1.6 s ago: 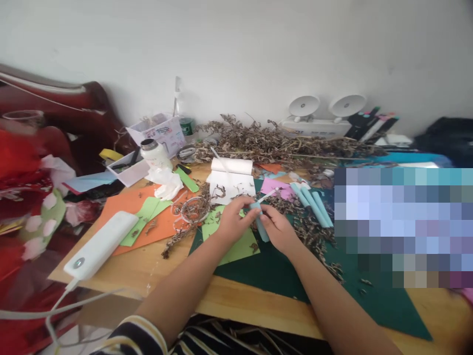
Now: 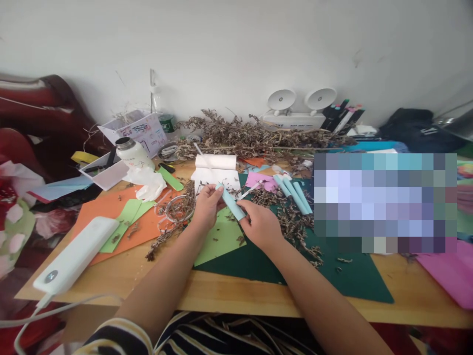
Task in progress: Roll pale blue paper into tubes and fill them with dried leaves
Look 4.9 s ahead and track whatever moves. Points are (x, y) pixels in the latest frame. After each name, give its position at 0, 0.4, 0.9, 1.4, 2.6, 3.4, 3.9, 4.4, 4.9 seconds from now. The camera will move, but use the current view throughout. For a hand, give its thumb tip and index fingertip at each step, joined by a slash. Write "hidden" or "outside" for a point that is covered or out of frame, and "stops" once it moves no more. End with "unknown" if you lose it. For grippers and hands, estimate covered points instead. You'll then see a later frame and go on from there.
pale blue paper tube: (232, 205) (232, 205) (256, 221) hidden (261, 344) (247, 257) (282, 263) (284, 260) hidden
long translucent white stick: (203, 158) (203, 158) (203, 158) (203, 158) (203, 158) (237, 136) hidden (329, 280) (337, 295)
left hand: (224, 187)/(218, 189) (225, 188)/(218, 185) (243, 208)/(240, 204) (318, 324)/(333, 299) outside/(263, 344) (262, 278)/(255, 267) (299, 280)/(293, 276) (296, 275)/(293, 272) unknown
right hand: (245, 216)/(235, 205) (242, 217)/(234, 207) (270, 245)/(261, 219) (282, 273)/(277, 261) (270, 208)/(267, 218) (240, 147)/(237, 147) (411, 266)/(363, 277) (321, 250)/(311, 273) (319, 255)/(321, 292)

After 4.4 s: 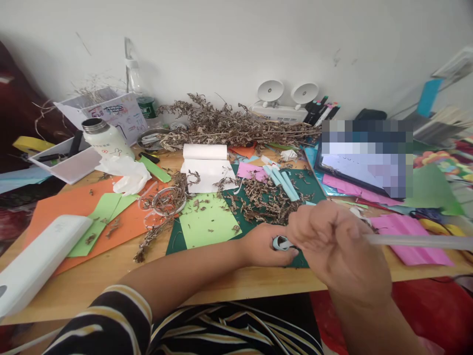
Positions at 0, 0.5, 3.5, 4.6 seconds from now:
long translucent white stick: hidden (381, 256) (295, 233) (363, 222)
right hand: (343, 221)/(327, 247) (337, 227)/(333, 263) (389, 217)/(357, 245) (330, 230)/(335, 191)

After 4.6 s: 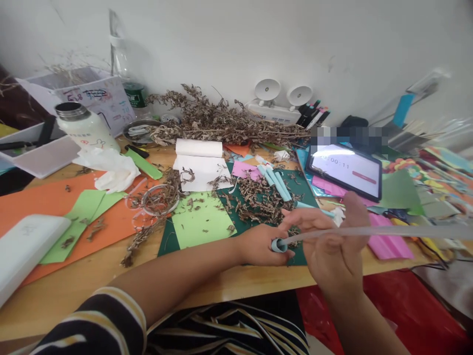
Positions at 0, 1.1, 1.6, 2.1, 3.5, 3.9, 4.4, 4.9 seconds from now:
pale blue paper tube: (279, 246) (285, 248) (280, 254) (278, 243) (276, 237) (202, 174) stops
long translucent white stick: (377, 232) hidden hidden (393, 283) (340, 210) (343, 230) stops
left hand: (290, 258)/(284, 255) (290, 261)/(284, 257) (290, 260)/(284, 256) (289, 255)/(276, 251) (298, 247)/(281, 234) (263, 211)/(255, 184) (283, 186)/(279, 176) (273, 171)/(272, 163)

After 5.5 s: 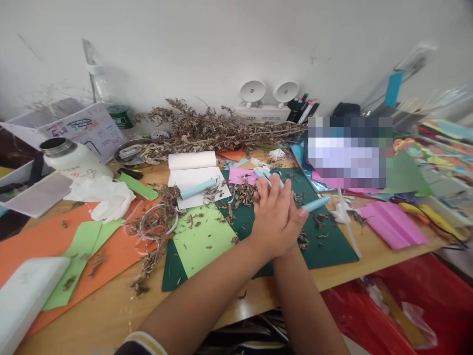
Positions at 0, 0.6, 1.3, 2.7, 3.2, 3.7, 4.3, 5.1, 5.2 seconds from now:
handful of dried leaves: hidden hidden (285, 212) hidden hidden (295, 212) (282, 205) (241, 210) (242, 209)
left hand: (305, 209)/(290, 180) (289, 205)/(278, 184) (255, 194)/(268, 180) (300, 247)/(306, 250) (293, 237)/(292, 242) (289, 232)/(297, 199) (269, 211)/(269, 208) (238, 215)/(239, 217) (234, 214)/(236, 210)
right hand: (298, 201)/(284, 180) (291, 215)/(274, 201) (309, 213)/(293, 202) unknown

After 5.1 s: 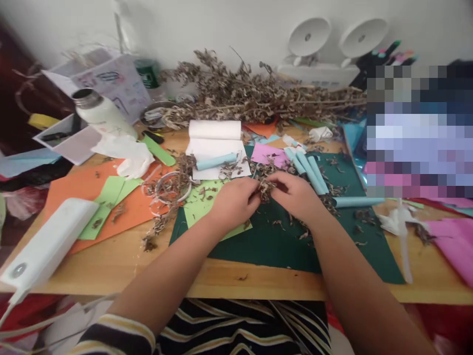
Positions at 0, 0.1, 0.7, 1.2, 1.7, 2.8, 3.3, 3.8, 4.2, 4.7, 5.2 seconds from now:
handful of dried leaves: (265, 189) (266, 190) (268, 182) (277, 182) (270, 184) (277, 191) (269, 192) (271, 200) hidden hidden hidden
left hand: (260, 195)/(261, 197) (256, 193)/(259, 189) (258, 189)/(255, 194) (265, 198)/(267, 187) (260, 183)/(262, 184) (280, 197)/(276, 186) (272, 188)/(260, 185) (278, 195)/(271, 199) (260, 168)/(286, 185) (243, 168)/(258, 180) (304, 188)/(314, 175)
right hand: (275, 189)/(269, 187) (269, 184)/(263, 181) (276, 183)/(267, 173) (301, 167)/(296, 158) (280, 183)/(276, 180) (278, 186)/(278, 187) (272, 195)/(268, 185) (276, 197)/(267, 189) (272, 199)/(261, 193) (257, 207)/(245, 187) (348, 215)/(334, 213)

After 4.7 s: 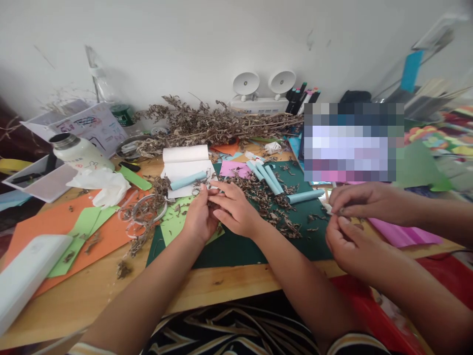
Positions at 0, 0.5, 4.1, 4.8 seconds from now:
left hand: (202, 184)/(214, 192) (239, 190)/(248, 180) (202, 124)/(258, 141) (176, 96)/(219, 103)
right hand: (213, 213)/(203, 199) (276, 206)/(271, 207) (227, 205)/(222, 201) (215, 217)/(216, 229)

